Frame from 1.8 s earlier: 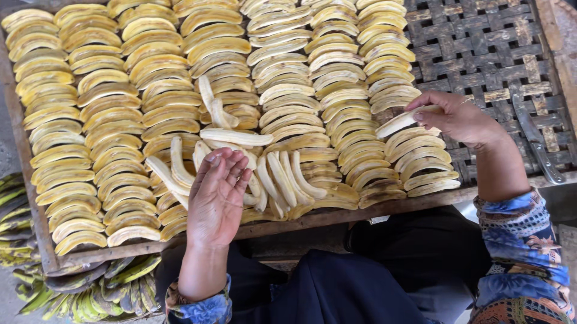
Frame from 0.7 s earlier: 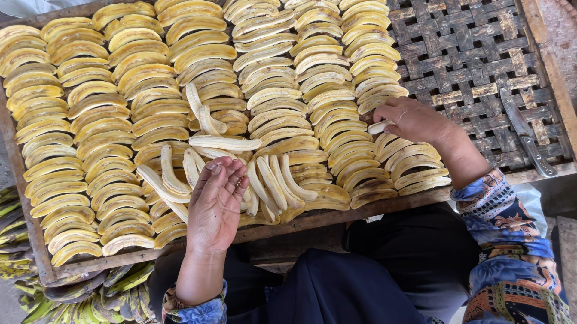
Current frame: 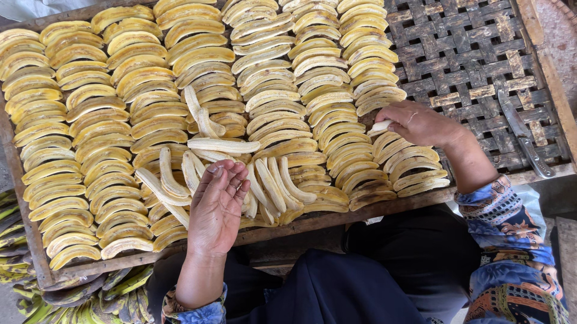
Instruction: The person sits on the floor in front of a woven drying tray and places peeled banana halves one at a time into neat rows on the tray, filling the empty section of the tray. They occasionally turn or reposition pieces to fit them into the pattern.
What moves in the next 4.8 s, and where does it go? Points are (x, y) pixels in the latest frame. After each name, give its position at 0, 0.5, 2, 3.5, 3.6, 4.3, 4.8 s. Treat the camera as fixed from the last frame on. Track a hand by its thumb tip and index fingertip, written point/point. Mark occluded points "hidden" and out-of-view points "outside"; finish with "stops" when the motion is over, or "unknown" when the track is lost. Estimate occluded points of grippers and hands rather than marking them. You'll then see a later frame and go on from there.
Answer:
peeled banana slice: (383, 127) (390, 120) (378, 130) (377, 127) (379, 126) (390, 117) (390, 117)
peeled banana piece: (270, 184) (270, 184) (270, 184) (270, 184) (270, 184) (270, 184) (268, 171)
left hand: (219, 173)/(226, 165) (219, 174)/(226, 166) (230, 176)/(237, 168) (231, 175)/(238, 168) (219, 174)/(228, 167) (139, 169)/(144, 164) (119, 179)/(124, 172)
right hand: (387, 129)/(379, 120) (405, 120)/(400, 110) (382, 129)/(373, 127) (382, 121)/(367, 118) (374, 126)/(362, 118) (282, 195)/(286, 178) (283, 182)/(271, 160)

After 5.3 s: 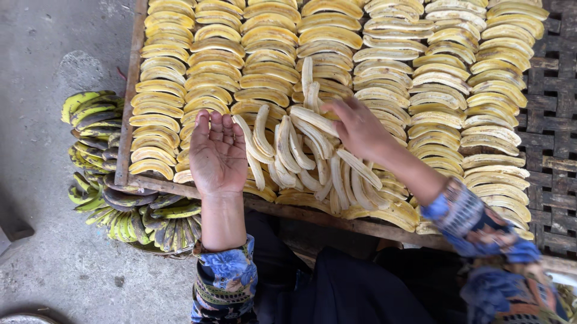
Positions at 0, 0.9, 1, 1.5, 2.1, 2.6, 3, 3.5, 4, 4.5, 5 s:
peeled banana piece: (359, 168) (359, 168) (359, 168) (359, 168) (359, 168) (359, 168) (351, 164) (548, 155) (558, 228) (554, 244) outside
thick curved peeled banana: (313, 97) (363, 94) (371, 117) (371, 192) (392, 213) (309, 141) (290, 130) (296, 133) stops
left hand: (199, 118)/(204, 116) (296, 105)/(296, 91) (351, 122)/(351, 108) (383, 201)/(380, 187) (393, 227)/(393, 204) (299, 127)/(311, 124) (278, 112)/(291, 113) (295, 118)/(300, 118) (301, 122)/(303, 123) stops
right hand: (332, 126)/(326, 109) (367, 96)/(365, 84) (383, 113)/(380, 101) (378, 209)/(377, 182) (396, 233)/(392, 210) (363, 163)/(365, 151) (344, 173)/(347, 157) (513, 167)/(516, 150) (525, 235)/(524, 218) (521, 242)/(518, 229) (571, 247)/(574, 235)

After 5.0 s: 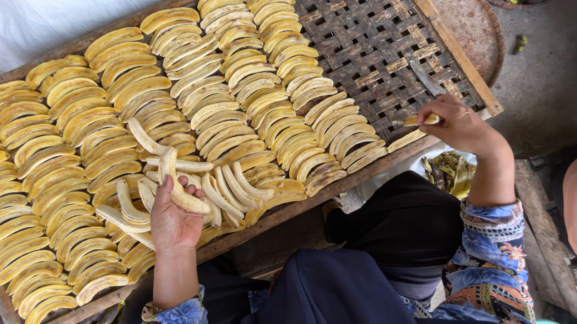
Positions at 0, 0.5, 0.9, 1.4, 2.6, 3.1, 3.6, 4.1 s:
thick curved peeled banana: (175, 187) (182, 187) (249, 189) (273, 202) (227, 188) (235, 191) stops
thin banana slice: hidden hidden hidden hidden (308, 104) (328, 104) (328, 103) (343, 99)
left hand: (165, 177)/(173, 174) (168, 176)/(181, 172) (234, 181)/(246, 176) (269, 190)/(277, 184) (234, 185)/(227, 185) (242, 188)/(236, 188) stops
right hand: (422, 132)/(419, 123) (409, 129)/(407, 122) (362, 137)/(359, 126) (285, 198)/(270, 183) (323, 92)/(320, 85) (339, 112)/(352, 92) (348, 106)/(352, 97) (359, 99)/(366, 90)

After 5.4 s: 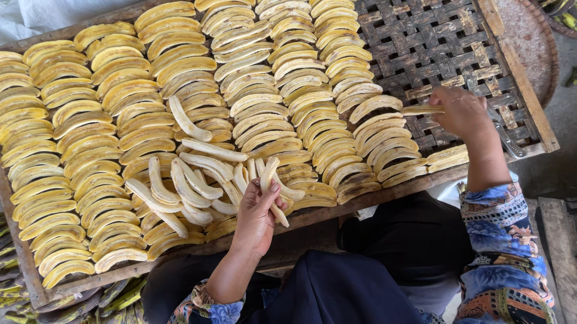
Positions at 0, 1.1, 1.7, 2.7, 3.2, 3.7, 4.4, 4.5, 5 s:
thick curved peeled banana: (270, 187) (270, 188) (274, 191) (276, 192) (277, 196) stops
thin banana slice: (422, 110) (434, 110) stops
left hand: (276, 186)/(273, 185) (274, 184)/(272, 183) (276, 187)/(277, 184) (278, 188)/(279, 186) (279, 191)/(281, 189) stops
right hand: (428, 120)/(430, 105) (386, 93)/(375, 84) (389, 86)/(374, 78) (375, 87)/(367, 75) (358, 93)/(336, 90) (366, 85)/(352, 70) (363, 90)/(335, 68) (348, 88)/(326, 72) (352, 78)/(338, 62)

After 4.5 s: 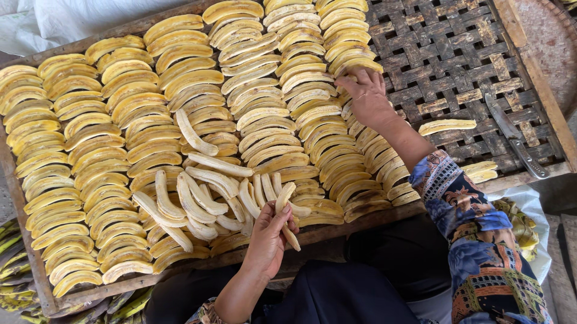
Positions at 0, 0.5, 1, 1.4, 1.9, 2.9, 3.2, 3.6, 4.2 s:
thick curved peeled banana: (284, 212) (283, 211) (281, 210) (282, 210) (281, 206) (313, 216) (331, 224) (393, 182) (450, 144)
thin banana slice: (447, 125) (447, 125) (447, 125) (447, 125) (453, 129) (464, 160) stops
left hand: (287, 207)/(288, 204) (286, 206)/(289, 204) (283, 205)/(284, 203) (280, 206)/(282, 204) (273, 197)/(274, 196) (299, 206)/(309, 202) (306, 207)/(321, 203) (297, 206)/(310, 206) (291, 205)/(302, 205)
right hand: (358, 96)/(336, 81) (363, 87)/(349, 70) (346, 85)/(336, 73) (442, 115)/(437, 98) (450, 135)/(446, 129) (361, 200)/(342, 173) (343, 218)/(336, 210) (500, 148)/(482, 133) (453, 137)/(444, 131)

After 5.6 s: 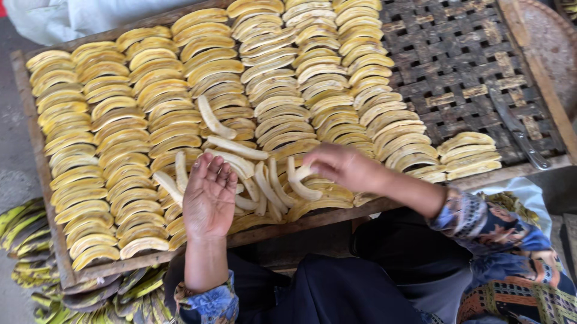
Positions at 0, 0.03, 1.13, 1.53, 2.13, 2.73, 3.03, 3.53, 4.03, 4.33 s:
peeled banana piece: (304, 172) (312, 168) (447, 136) (439, 138) (451, 122) (453, 125) (458, 121) stops
curved peeled banana piece: (299, 185) (299, 185) (299, 185) (299, 185) (299, 185) (299, 185) (299, 185) (293, 176) (330, 184) (342, 198)
left hand: (199, 162)/(207, 158) (199, 162)/(207, 158) (213, 165)/(221, 163) (216, 165)/(223, 164) (219, 167)/(226, 164) (214, 168)/(222, 166) (204, 165)/(213, 163) (196, 165)/(203, 162) (300, 195)/(286, 163) (316, 197)/(320, 184)
right hand: (318, 172)/(310, 164) (324, 163)/(316, 155) (443, 147)/(440, 132) (437, 147)/(437, 137) (455, 130)/(453, 121) (454, 126)/(459, 117) (366, 166)/(361, 149) (306, 201)/(291, 193) (315, 197)/(317, 181) (354, 189)/(339, 165)

